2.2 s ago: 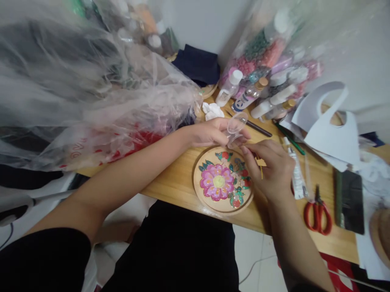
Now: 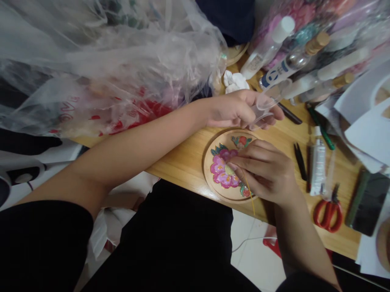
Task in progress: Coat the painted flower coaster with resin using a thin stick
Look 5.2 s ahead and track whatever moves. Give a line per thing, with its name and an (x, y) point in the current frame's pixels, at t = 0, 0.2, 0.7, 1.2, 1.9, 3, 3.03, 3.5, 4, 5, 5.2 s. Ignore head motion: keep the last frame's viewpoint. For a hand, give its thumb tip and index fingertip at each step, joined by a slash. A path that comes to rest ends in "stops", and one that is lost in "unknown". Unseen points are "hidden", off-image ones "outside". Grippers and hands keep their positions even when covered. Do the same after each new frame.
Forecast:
small clear plastic cup: (268, 104) (268, 104) (269, 101) (267, 107) (260, 114) (270, 119) (271, 119) (263, 111) (268, 108) (270, 106) (272, 102)
thin yellow stick: (247, 185) (246, 185) (255, 178) (319, 140) (259, 129) (302, 131) (302, 131) (280, 128) (280, 130) (272, 200) (251, 184)
left hand: (248, 129)/(280, 118) (248, 129)/(279, 119) (249, 130)/(277, 119) (246, 132)/(280, 118) (255, 137)/(278, 117) (255, 137)/(285, 123) (255, 138)/(285, 123) (253, 136)/(269, 117) (253, 135)/(277, 116) stops
right hand: (233, 166)/(223, 165) (233, 167)/(223, 166) (240, 164)/(230, 165) (293, 132)/(282, 139) (266, 123)/(263, 124) (299, 119)/(284, 137) (297, 120)/(283, 138) (277, 124)/(262, 130) (274, 124)/(259, 132) (252, 173)/(247, 174) (243, 171)/(236, 167)

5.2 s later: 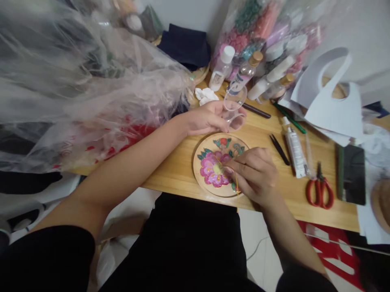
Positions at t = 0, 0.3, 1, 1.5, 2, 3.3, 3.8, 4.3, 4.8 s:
small clear plastic cup: (235, 107) (237, 108) (237, 107) (237, 108) (235, 113) (234, 119) (233, 110) stops
thin yellow stick: (236, 178) (227, 183) (225, 182) (226, 182) (263, 171) (265, 150) (223, 186) (222, 183) (227, 183)
left hand: (229, 134)/(241, 116) (234, 129)/(243, 114) (233, 131)/(243, 117) (231, 131)/(242, 116) (230, 139)/(243, 120) (225, 136)/(246, 121) (219, 129)/(248, 116) (221, 129)/(251, 118) (225, 127)/(248, 117)
right hand: (227, 168)/(220, 166) (221, 168)/(214, 164) (219, 168)/(214, 163) (220, 168)/(215, 164) (246, 153)/(242, 149) (250, 142)/(245, 145) (218, 171)/(214, 167) (217, 169)/(211, 161) (219, 168)/(217, 166)

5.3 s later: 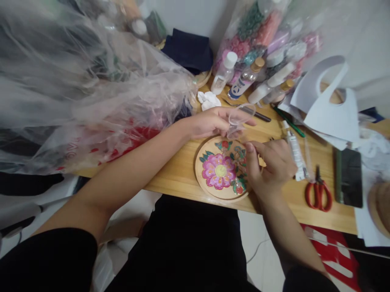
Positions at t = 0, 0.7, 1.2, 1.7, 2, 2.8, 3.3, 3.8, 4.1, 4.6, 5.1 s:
small clear plastic cup: (238, 122) (237, 126) (238, 126) (237, 120) (238, 117) (240, 115) (240, 128) (239, 132) (237, 122) (238, 114) (239, 114)
thin yellow stick: (258, 157) (251, 145) (251, 147) (245, 184) (229, 186) (233, 182) (255, 154) (253, 151) (267, 161) (226, 198) (223, 195)
left hand: (228, 136)/(253, 126) (226, 139)/(253, 130) (226, 140)/(252, 129) (224, 136)/(249, 125) (224, 136)/(249, 126) (230, 134)/(251, 127) (230, 143)/(253, 130) (231, 146)/(250, 136) (227, 139)/(249, 128) (224, 133)/(250, 125) (227, 132)/(251, 126)
right hand: (247, 146)/(243, 147) (240, 140)/(234, 142) (240, 140)/(236, 143) (231, 170)/(226, 171) (221, 172)/(215, 168) (223, 172)/(216, 168) (245, 148)/(240, 149) (240, 145)/(235, 147) (253, 154)/(246, 155) (219, 177)/(216, 176) (218, 175)/(214, 174)

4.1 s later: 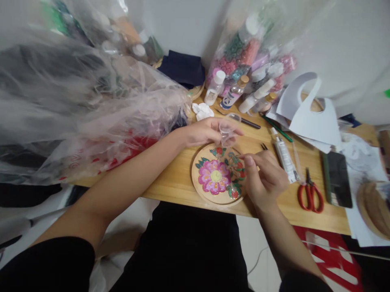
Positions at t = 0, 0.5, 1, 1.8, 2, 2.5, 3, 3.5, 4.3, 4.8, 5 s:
small clear plastic cup: (229, 131) (229, 123) (230, 123) (230, 123) (229, 130) (231, 138) (231, 137) (231, 135) (229, 124) stops
thin yellow stick: (256, 165) (221, 203) (219, 199) (233, 191) (255, 173) (244, 160) (246, 151) (261, 143) (226, 195) stops
left hand: (220, 146)/(239, 135) (217, 140)/(240, 133) (220, 140)/(241, 133) (218, 141)/(240, 133) (218, 144)/(241, 135) (220, 148)/(241, 142) (224, 151)/(236, 138) (227, 151)/(236, 137) (225, 141)/(236, 131) (225, 142)/(237, 131) (221, 143)/(238, 131)
right hand: (244, 160)/(237, 160) (215, 182)/(211, 181) (213, 180)/(209, 179) (222, 176)/(218, 174) (239, 160)/(233, 158) (237, 149)/(231, 150) (234, 148)/(229, 152) (246, 143)/(240, 151) (215, 180)/(211, 177) (214, 182)/(207, 180) (213, 182)/(208, 180)

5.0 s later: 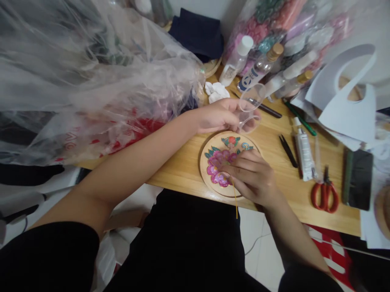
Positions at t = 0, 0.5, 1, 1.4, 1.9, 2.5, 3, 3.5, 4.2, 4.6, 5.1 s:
small clear plastic cup: (250, 108) (250, 107) (251, 128) (251, 130) (245, 121) (249, 110) (249, 110) (249, 111) (251, 132) (249, 130) (245, 124)
thin yellow stick: (235, 191) (251, 188) (276, 147) (268, 144) (284, 140) (239, 195) (235, 193) (256, 189) (269, 149) (267, 147) (288, 147)
left hand: (236, 131)/(258, 119) (238, 132)/(256, 118) (242, 140)/(259, 128) (239, 141)/(259, 127) (241, 139)/(256, 124) (237, 134)/(257, 120) (238, 133)/(259, 120) (238, 134)/(256, 121) (236, 144)/(259, 131) (234, 141)/(258, 131) (240, 138)/(256, 125)
right hand: (224, 174)/(218, 171) (231, 169)/(224, 168) (260, 142)/(251, 142) (255, 140)/(246, 143) (266, 142)/(255, 148) (226, 177)/(221, 174) (224, 177)/(218, 174) (234, 168)/(228, 168) (258, 143)/(249, 143) (252, 141)/(244, 150) (271, 147)/(261, 153)

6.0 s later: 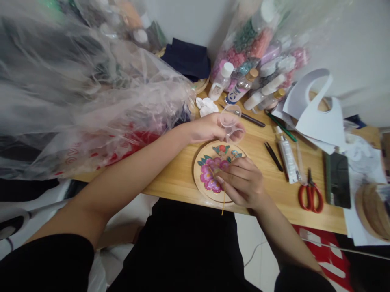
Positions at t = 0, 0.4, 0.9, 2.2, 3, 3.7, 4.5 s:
small clear plastic cup: (232, 122) (232, 123) (235, 138) (233, 123) (234, 129) (236, 141) (232, 125)
thin yellow stick: (224, 190) (240, 191) (254, 161) (224, 200) (267, 173) (250, 158) (231, 206)
left hand: (227, 143)/(241, 131) (227, 144)/(241, 131) (226, 148)/(242, 140) (223, 141)/(243, 132) (226, 145)/(243, 135) (228, 151)/(246, 142) (224, 143)/(244, 134)
right hand: (220, 179)/(212, 176) (225, 175)/(221, 175) (240, 153)/(237, 153) (216, 180)/(212, 177) (245, 159)/(238, 156) (240, 151)/(233, 152) (220, 191)/(213, 191)

